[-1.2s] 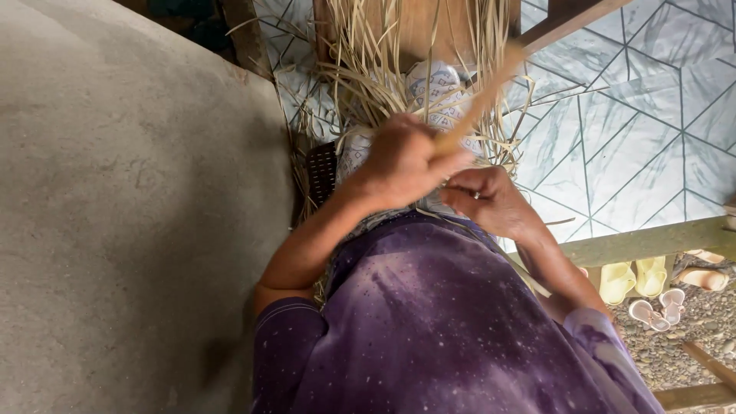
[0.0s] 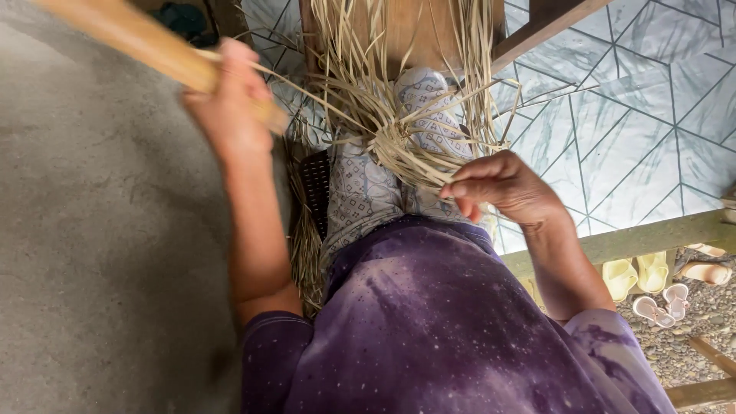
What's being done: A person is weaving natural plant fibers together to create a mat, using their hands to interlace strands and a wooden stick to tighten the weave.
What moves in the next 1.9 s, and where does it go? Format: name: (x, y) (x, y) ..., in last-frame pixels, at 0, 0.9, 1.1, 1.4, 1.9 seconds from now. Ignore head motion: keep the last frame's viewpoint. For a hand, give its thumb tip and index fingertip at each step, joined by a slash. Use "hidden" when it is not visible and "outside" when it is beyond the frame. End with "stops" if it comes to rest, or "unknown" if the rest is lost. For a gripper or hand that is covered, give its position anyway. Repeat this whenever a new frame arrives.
flat wooden stick: (149, 48) (177, 67) (346, 90) (387, 62) (426, 79)
left hand: (254, 53)/(254, 61) (231, 82)/(235, 93) (378, 114)/(383, 122) (400, 104)/(381, 138) (421, 124)/(408, 142)
right hand: (453, 189)/(444, 187) (454, 147)/(452, 142) (422, 153)/(421, 152) (436, 157)/(432, 159) (428, 169)/(428, 179)

